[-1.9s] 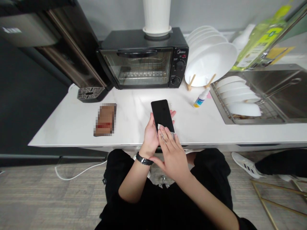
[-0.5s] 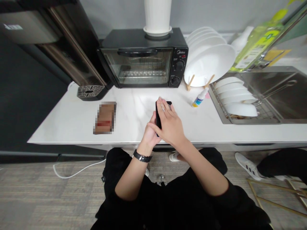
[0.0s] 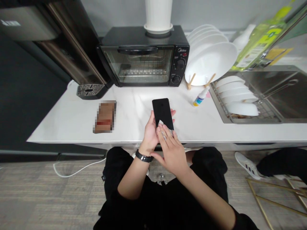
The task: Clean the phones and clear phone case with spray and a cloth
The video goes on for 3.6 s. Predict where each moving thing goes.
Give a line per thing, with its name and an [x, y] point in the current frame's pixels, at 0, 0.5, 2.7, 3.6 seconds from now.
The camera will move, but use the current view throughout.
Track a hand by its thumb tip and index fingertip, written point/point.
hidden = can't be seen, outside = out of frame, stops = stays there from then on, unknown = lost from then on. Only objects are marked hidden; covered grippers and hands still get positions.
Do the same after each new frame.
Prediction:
small pale cleaning cloth: [165, 128] [168, 101] [166, 122] [167, 123]
left hand: [154, 111]/[168, 109] [158, 110]/[165, 103] [152, 113]/[161, 107] [155, 110]/[170, 110]
right hand: [148, 152]/[158, 126] [150, 121]/[161, 99] [146, 149]/[154, 121] [147, 155]/[154, 124]

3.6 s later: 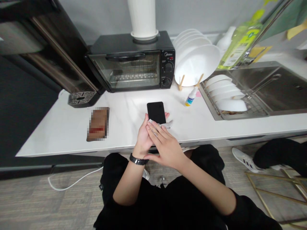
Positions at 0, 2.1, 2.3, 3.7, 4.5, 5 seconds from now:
small pale cleaning cloth: [160, 125] [158, 126] [164, 129] [158, 114] [162, 108] [165, 127]
right hand: [142, 160]/[147, 127] [139, 157]/[147, 126] [146, 155]/[155, 127] [140, 138]/[146, 113] [144, 127]/[151, 106] [147, 149]/[154, 124]

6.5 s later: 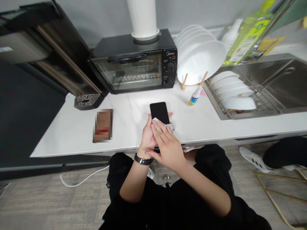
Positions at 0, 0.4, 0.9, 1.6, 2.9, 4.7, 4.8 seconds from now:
small pale cleaning cloth: [163, 125] [168, 113] [163, 128] [162, 129] [159, 130] [160, 114] [161, 115]
right hand: [145, 151]/[153, 124] [151, 132]/[160, 112] [146, 149]/[152, 126] [146, 151]/[151, 126] [141, 158]/[148, 127] [141, 129]/[149, 107] unknown

